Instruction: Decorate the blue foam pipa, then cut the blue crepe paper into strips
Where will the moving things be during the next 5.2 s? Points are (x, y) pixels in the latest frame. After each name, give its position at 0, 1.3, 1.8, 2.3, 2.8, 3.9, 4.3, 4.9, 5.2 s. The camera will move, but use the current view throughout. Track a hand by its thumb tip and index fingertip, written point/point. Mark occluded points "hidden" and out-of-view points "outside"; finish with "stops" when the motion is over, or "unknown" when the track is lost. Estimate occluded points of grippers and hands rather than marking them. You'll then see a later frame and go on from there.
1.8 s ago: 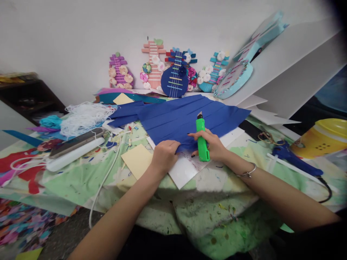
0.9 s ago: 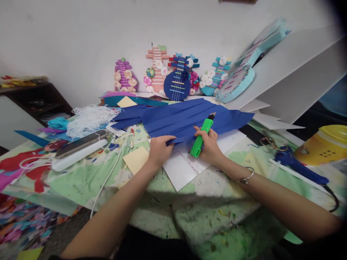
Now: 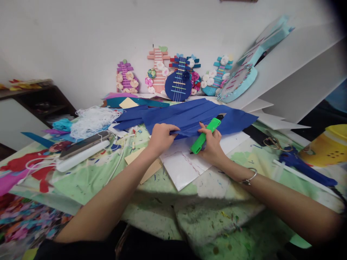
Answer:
large blue crepe paper sheet: (195, 118) (193, 125) (190, 125) (189, 124) (190, 124) (192, 124) stops
green utility knife: (206, 134) (209, 144) (207, 137) (199, 143) (198, 143) (212, 158) stops
left hand: (175, 133)/(181, 131) (194, 175)/(192, 166) (191, 181)/(193, 164) (189, 183)/(192, 164) (188, 183)/(191, 165) (186, 188)/(191, 163) (184, 185)/(192, 165) stops
right hand: (195, 150)/(198, 132) (202, 156)/(200, 148) (200, 151)/(199, 138) (197, 158)/(191, 143) (197, 158)/(191, 144) (207, 164)/(200, 163) (210, 170)/(198, 163) stops

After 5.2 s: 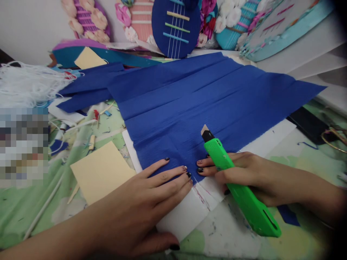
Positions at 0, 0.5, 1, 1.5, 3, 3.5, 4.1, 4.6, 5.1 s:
large blue crepe paper sheet: (203, 105) (203, 106) (210, 103) (212, 102) (215, 101) stops
green utility knife: (240, 184) (235, 173) (233, 166) (232, 167) stops
left hand: (179, 237)/(197, 188) (173, 201)/(178, 161) (138, 163)/(137, 133) (133, 157)/(129, 135) (135, 158)/(121, 131) (126, 132)/(128, 114) (137, 160)/(141, 116) (135, 149)/(135, 116) (136, 147)/(137, 121)
right hand: (229, 197)/(211, 189) (224, 183)/(210, 169) (218, 177)/(213, 166) (218, 175)/(212, 166) (220, 176)/(212, 169) stops

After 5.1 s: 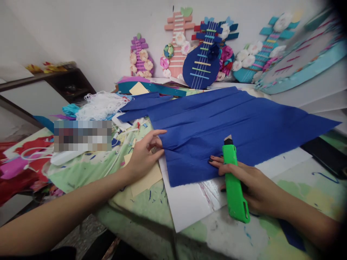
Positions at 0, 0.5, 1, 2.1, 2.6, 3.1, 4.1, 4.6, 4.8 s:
large blue crepe paper sheet: (223, 125) (223, 125) (223, 125) (222, 125) (222, 126) (218, 129) (217, 135) (211, 134) (207, 129)
green utility knife: (234, 179) (235, 179) (234, 180) (235, 180) (235, 180) (242, 177) (261, 142) stops
left hand: (164, 150)/(167, 133) (163, 148)/(166, 137) (162, 153)/(168, 131) (173, 150)/(176, 128) (173, 148)/(179, 131) (167, 150)/(174, 129) (174, 184)/(181, 173) (193, 205)/(198, 197) (191, 194)/(202, 184)
right hand: (224, 186)/(218, 177) (225, 186)/(219, 176) (225, 186)/(218, 176) (225, 186)/(218, 177) (225, 186)/(218, 175) (232, 189)/(225, 175) (336, 131)/(339, 129) (346, 158)/outside outside

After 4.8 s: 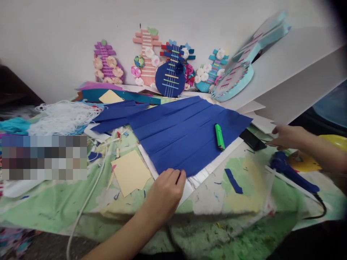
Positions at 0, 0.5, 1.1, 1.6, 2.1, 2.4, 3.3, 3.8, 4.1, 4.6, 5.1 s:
gold-handled scissors: (261, 157) (240, 193) (220, 195) (218, 194) (218, 195) (217, 195) (216, 195) (214, 189) stops
left hand: (178, 180)/(185, 172) (187, 177)/(191, 172) (189, 182)/(193, 177) stops
right hand: (266, 141)/(275, 141) (242, 194)/(230, 195) (207, 190)/(218, 203) (204, 190)/(215, 201) (203, 190)/(214, 202) (202, 192)/(215, 202) (200, 191)/(215, 202) (202, 183)/(210, 197) (200, 181)/(209, 196) (198, 183)/(210, 195) (196, 185)/(208, 197)

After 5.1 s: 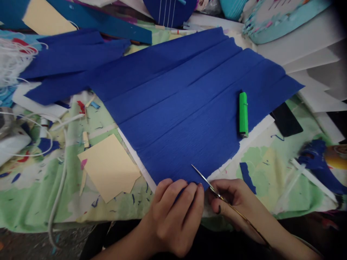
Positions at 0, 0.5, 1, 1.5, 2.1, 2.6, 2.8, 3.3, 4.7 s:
gold-handled scissors: (223, 199) (223, 198) (221, 194) (220, 192) (219, 192) (219, 191) (219, 189) (216, 186) (213, 183)
left hand: (197, 208)/(201, 191) (198, 208)/(201, 191) (199, 205)/(202, 194) stops
right hand: (205, 203)/(216, 209) (213, 204)/(219, 208) (211, 201)/(211, 205) (207, 197)/(214, 203) (197, 201)/(215, 205) (208, 198)/(219, 204) (204, 198)/(220, 205) (200, 191)/(211, 199) (198, 188)/(214, 200)

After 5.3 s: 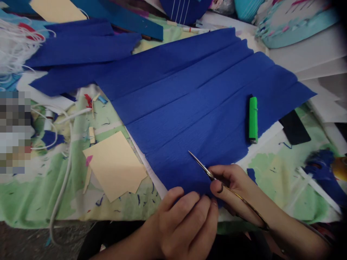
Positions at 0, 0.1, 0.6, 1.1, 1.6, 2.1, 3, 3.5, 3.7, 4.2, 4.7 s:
large blue crepe paper sheet: (198, 103) (199, 103) (198, 103) (198, 103) (197, 103) (196, 103) (195, 103) (196, 104) (198, 102) (217, 104) (217, 104)
gold-handled scissors: (220, 183) (220, 183) (218, 183) (218, 182) (216, 179) (214, 179) (212, 177) (218, 182) (236, 192) (246, 199) (248, 199)
left hand: (211, 215)/(216, 205) (210, 213)/(216, 205) (209, 214)/(216, 204) (210, 214)/(216, 205) (210, 215)/(216, 206) (211, 214)/(218, 207) (210, 214)/(217, 209) (210, 212)/(216, 206) (211, 214)/(216, 206) (196, 190)/(205, 191) (147, 115)/(147, 113)
right hand: (202, 185)/(220, 196) (203, 183)/(220, 195) (198, 187)/(215, 195) (202, 180)/(218, 193) (195, 179)/(213, 187) (192, 183)/(212, 190) (189, 181)/(208, 188) (202, 188)/(217, 195) (223, 201)/(231, 208) (228, 197)/(217, 168) (231, 197)/(218, 169)

